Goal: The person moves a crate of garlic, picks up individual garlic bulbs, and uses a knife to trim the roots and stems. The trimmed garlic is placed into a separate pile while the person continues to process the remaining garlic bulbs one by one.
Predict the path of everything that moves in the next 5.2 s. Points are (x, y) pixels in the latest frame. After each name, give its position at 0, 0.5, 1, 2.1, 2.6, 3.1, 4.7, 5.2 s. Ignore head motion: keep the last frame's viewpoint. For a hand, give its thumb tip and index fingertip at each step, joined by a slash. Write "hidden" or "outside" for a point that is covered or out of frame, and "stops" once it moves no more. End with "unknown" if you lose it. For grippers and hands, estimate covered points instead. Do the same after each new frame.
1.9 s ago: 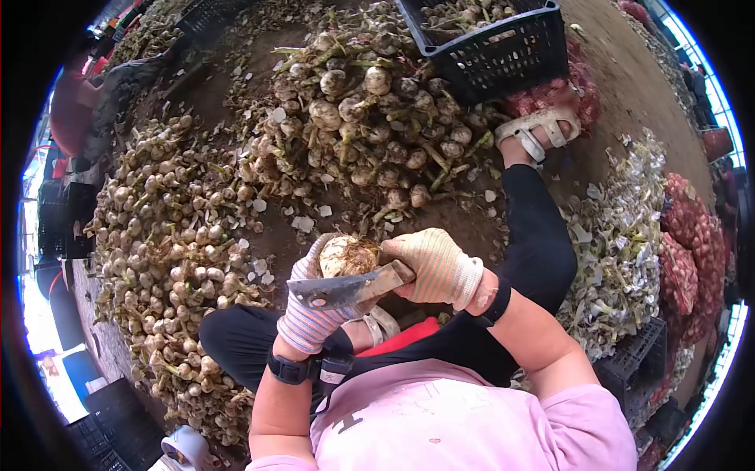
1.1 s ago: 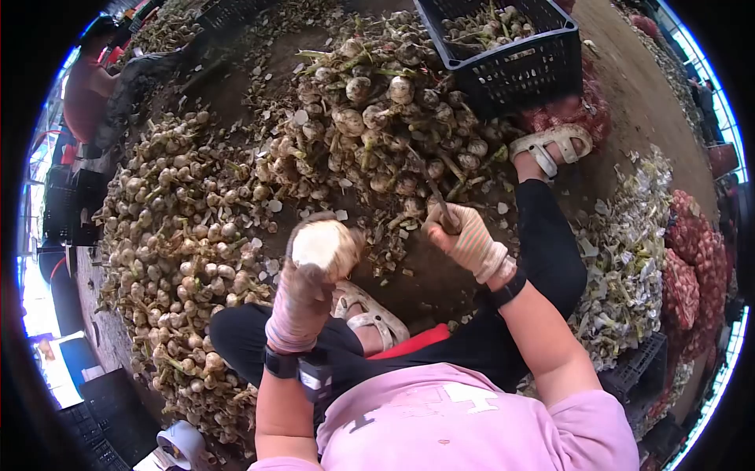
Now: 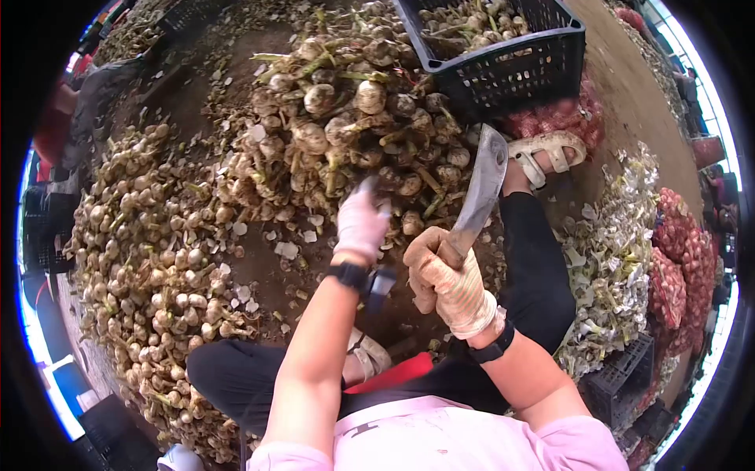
wooden-handled knife: (478, 200) (439, 205) (406, 301) (359, 257) (335, 342) (362, 354) (456, 216) (496, 194)
garlic bulb: hidden (354, 242) (311, 324) (297, 317) (330, 312) (350, 344) hidden hidden
left hand: (377, 203)/(371, 181) (357, 265)/(363, 225) (346, 358)/(303, 292) (336, 338)/(305, 296) (347, 349)/(350, 313) (392, 373)/(369, 335) (141, 325)/(138, 290) (384, 211)/(387, 184)
right hand: (416, 258)/(414, 260) (414, 267)/(416, 267) (373, 333)/(373, 302) (379, 301)/(383, 270) (382, 335)/(377, 317) (387, 329)/(379, 317) (401, 281)/(400, 283) (435, 250)/(430, 255)

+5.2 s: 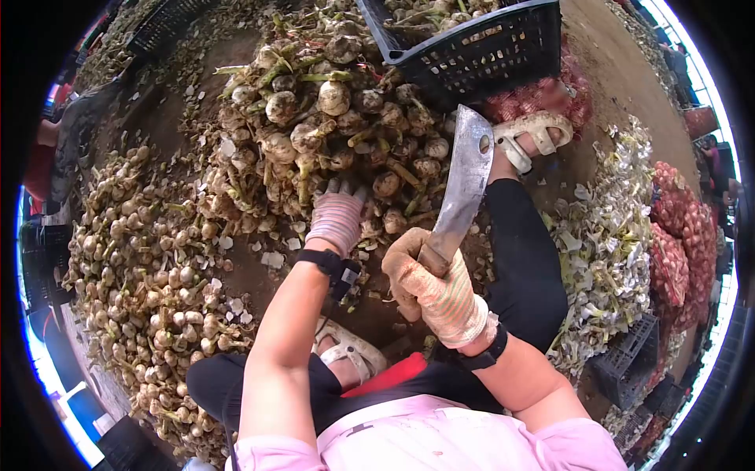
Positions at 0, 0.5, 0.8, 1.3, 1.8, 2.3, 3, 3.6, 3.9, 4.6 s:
wooden-handled knife: (461, 194) (316, 354) (349, 356) (371, 243) (375, 223) (479, 187) (318, 351) (352, 250) (365, 251) (507, 206)
garlic bulb: hidden (297, 326) (333, 338) (250, 349) (140, 391) hidden hidden hidden hidden hidden
garlic bulb: (370, 226) (370, 226) (370, 226) (370, 226) (370, 226) (368, 226) (299, 333) (303, 417) (239, 379) hidden
left hand: (360, 213)/(362, 185) (338, 364)/(299, 299) (371, 368)/(336, 318) (249, 383)/(233, 309) (157, 394)/(127, 383) (378, 236)/(350, 223) (333, 353)/(327, 331) (314, 427)/(311, 369) (230, 375)/(228, 315) (212, 278)/(211, 259)
right hand: (395, 263)/(393, 267) (356, 344)/(351, 329) (361, 323)/(358, 315) (366, 301)/(366, 299) (367, 288)/(366, 290) (411, 248)/(410, 258) (360, 346)/(354, 334) (370, 275)/(377, 270) (364, 318)/(363, 315) (427, 268)/(421, 267)

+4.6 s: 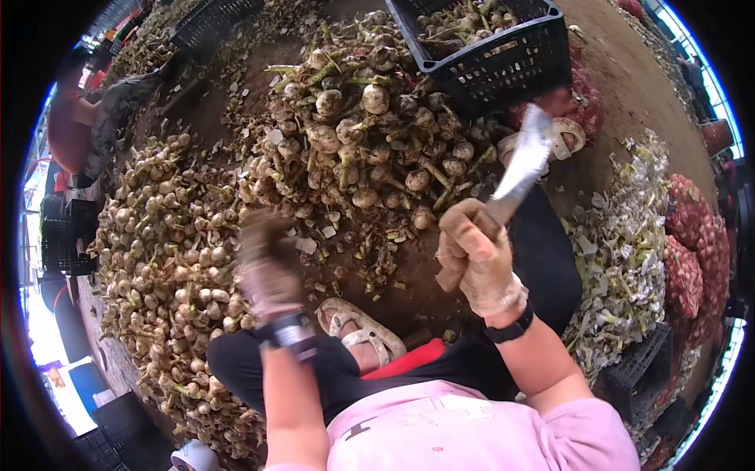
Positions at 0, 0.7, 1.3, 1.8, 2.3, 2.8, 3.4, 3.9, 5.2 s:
wooden-handled knife: (517, 174) (484, 172) (415, 252) (381, 243) (347, 322) (359, 259) (455, 180) (487, 165) (402, 260)
garlic bulb: (423, 218) (387, 260) (303, 277) (352, 255) (338, 291) (359, 361) hidden hidden hidden
garlic bulb: (366, 198) (366, 198) (366, 198) (366, 198) (366, 198) (366, 198) (366, 198) (365, 198) (367, 279)
left hand: (259, 233)/(258, 220) (396, 247)/(385, 231) (332, 292)/(320, 274) (329, 302)/(324, 269) (370, 332)/(336, 272) (386, 398)/(378, 347) (126, 354)/(129, 336) (352, 188)/(364, 183) (359, 305)/(354, 270)
right hand: (453, 224)/(448, 225) (441, 229)/(440, 232) (399, 265)/(404, 260) (387, 286)/(392, 285) (386, 318)/(383, 297) (391, 273)/(390, 262) (419, 237)/(420, 240) (433, 219)/(435, 227) (398, 285)/(401, 284)

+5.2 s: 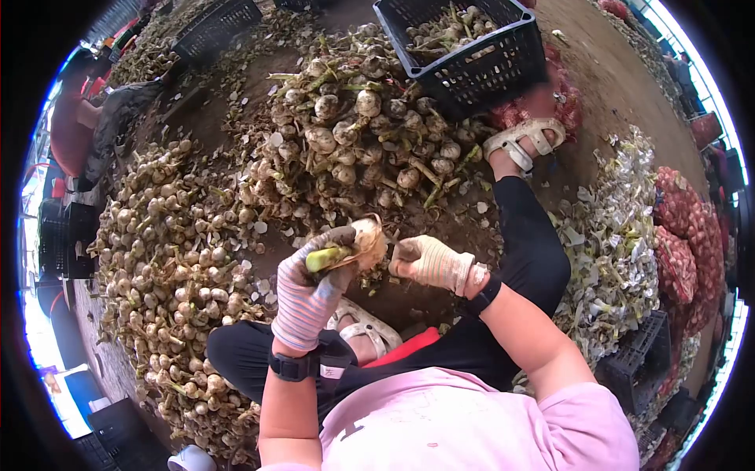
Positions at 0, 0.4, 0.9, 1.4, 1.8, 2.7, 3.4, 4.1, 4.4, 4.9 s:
wooden-handled knife: (395, 244) (371, 242) (362, 296) (406, 223) (430, 161) (377, 219) (367, 237) (351, 305) (350, 315) (357, 245)
garlic bulb: (363, 245) (372, 261) (358, 267) (240, 310) hidden hidden hidden hidden hidden hidden
garlic bulb: hidden (314, 240) (314, 240) (314, 240) (314, 240) (318, 259) (361, 253) (348, 278) (346, 286) (339, 330)
left hand: (357, 268)/(352, 239) (379, 275)/(362, 239) (383, 300)/(357, 250) (234, 343)/(226, 297) (291, 228)/(287, 226) (337, 266)/(335, 246) (355, 278)/(345, 236) (376, 301)/(345, 251) (377, 310)/(345, 264) (370, 354)/(346, 295)
right hand: (392, 267)/(395, 267) (396, 268)/(397, 258) (398, 280)/(391, 264) (401, 234)/(405, 232) (405, 215)/(406, 219) (395, 243)/(396, 236) (391, 266)/(396, 259) (395, 297)/(389, 274) (398, 299)/(388, 281) (391, 259)/(391, 251)

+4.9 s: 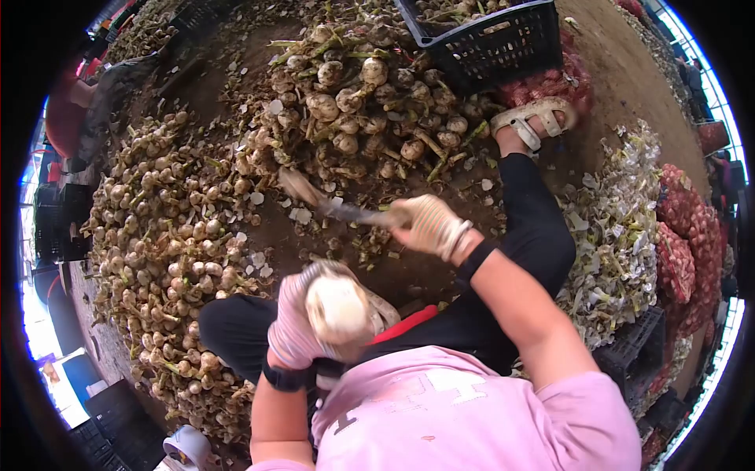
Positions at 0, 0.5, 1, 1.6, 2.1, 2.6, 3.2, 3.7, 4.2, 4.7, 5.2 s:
wooden-handled knife: (359, 215) (440, 133) (444, 135) (391, 180) (408, 203) (359, 238) (381, 272) (421, 143) (421, 183) (363, 267) (389, 198)
garlic bulb: hidden hidden (348, 132) (360, 226) (306, 236) (341, 237) (362, 255) hidden hidden hidden hidden
garlic bulb: hidden hidden hidden hidden (363, 214) (363, 214) (363, 214) (363, 214) (362, 204) (352, 236) (335, 303)
left hand: (371, 334)/(347, 268) (260, 186)/(256, 176) (370, 163)/(327, 141) (369, 206)/(373, 197) (331, 235)/(318, 215) (358, 255)/(339, 207) (393, 285)/(372, 250) (237, 204)/(235, 195) (364, 202)/(357, 193) (384, 271)/(362, 219) (355, 307)/(354, 258)
right hand: (394, 232)/(394, 223) (407, 187)/(409, 190) (407, 185)/(407, 185) (406, 211)/(411, 208) (400, 223)/(404, 223) (395, 251)/(396, 240) (397, 247)/(392, 236) (406, 192)/(407, 196) (404, 195)/(404, 196) (394, 252)/(389, 236) (404, 216)/(404, 210)

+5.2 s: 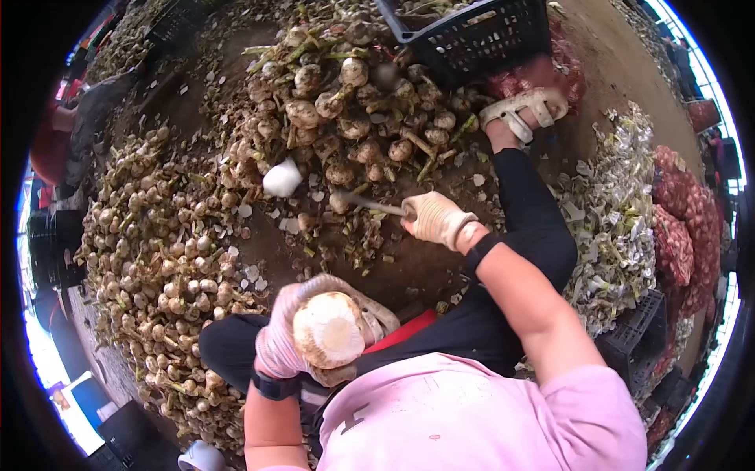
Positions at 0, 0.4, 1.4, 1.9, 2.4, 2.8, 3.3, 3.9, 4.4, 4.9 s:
wooden-handled knife: (377, 206) (369, 187) (397, 155) (356, 214) (353, 212) (337, 279) (354, 236) (396, 150) (393, 204) (327, 275)
garlic bulb: (329, 329) (274, 259) hidden hidden hidden hidden hidden hidden hidden hidden
garlic bulb: (340, 201) (340, 201) (346, 208) (312, 263) (330, 233) (328, 250) (328, 301) hidden hidden hidden
garlic bulb: (306, 220) (306, 220) (306, 220) (306, 220) (306, 220) (306, 220) (306, 220) (299, 221) (276, 200) (313, 251)
left hand: (349, 332)/(345, 280) (239, 256)/(265, 218) (361, 211)/(356, 201) (326, 272)/(326, 246) (314, 270)/(309, 242) (358, 286)/(328, 231) (368, 321)/(338, 272) (297, 212)/(288, 224) (284, 217)/(276, 189) (344, 282)/(316, 233)
right hand: (395, 224)/(395, 218) (366, 241)/(370, 242) (381, 205)/(381, 206) (390, 231)/(390, 221) (371, 262)/(377, 263) (382, 274)/(377, 250) (382, 248)/(378, 238) (388, 207)/(390, 209) (373, 217)/(377, 218) (373, 265)/(367, 249)

